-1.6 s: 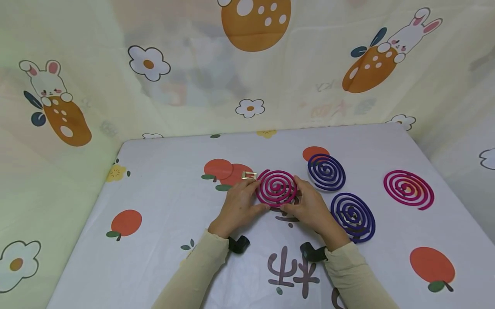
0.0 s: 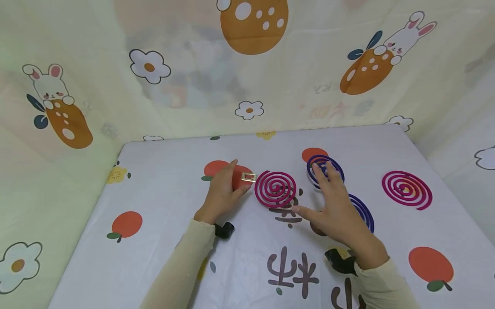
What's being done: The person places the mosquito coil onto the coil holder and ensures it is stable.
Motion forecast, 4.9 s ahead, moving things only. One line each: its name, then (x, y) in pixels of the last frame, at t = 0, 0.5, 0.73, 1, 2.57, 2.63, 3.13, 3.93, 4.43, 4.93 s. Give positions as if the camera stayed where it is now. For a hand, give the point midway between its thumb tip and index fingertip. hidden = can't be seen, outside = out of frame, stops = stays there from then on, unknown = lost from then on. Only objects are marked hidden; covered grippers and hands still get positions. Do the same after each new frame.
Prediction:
pink spiral mosquito coil: (407, 190) (407, 190) (407, 190) (406, 189) (415, 204) (415, 204) (412, 217) (373, 226) (333, 229) (304, 232)
small metal coil holder: (249, 178) (250, 178) (250, 178) (251, 178) (257, 218) (258, 219) (265, 225) (276, 231) stops
left hand: (252, 173) (255, 173) (258, 176) (257, 176) (261, 215) (262, 217) (269, 223) (280, 228) (275, 236) (278, 242)
right hand: (311, 183) (388, 174) (409, 176) (414, 177) (433, 195) (429, 195) (424, 204) (387, 212) (345, 213) (315, 215)

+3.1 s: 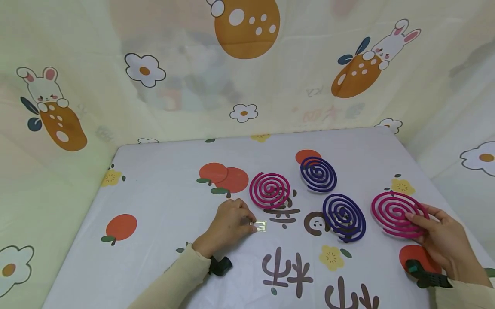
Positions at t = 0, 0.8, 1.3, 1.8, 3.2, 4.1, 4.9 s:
pink spiral mosquito coil: (400, 215) (362, 223) (324, 227) (296, 231) (278, 229) stops
small metal coil holder: (259, 226) (270, 232) (269, 231) (269, 232) hidden hidden hidden
left hand: (264, 223) (274, 229) (269, 236) (272, 242) (277, 247) (278, 248) unknown
right hand: (413, 204) (377, 211) (337, 213) (308, 215) (289, 212) stops

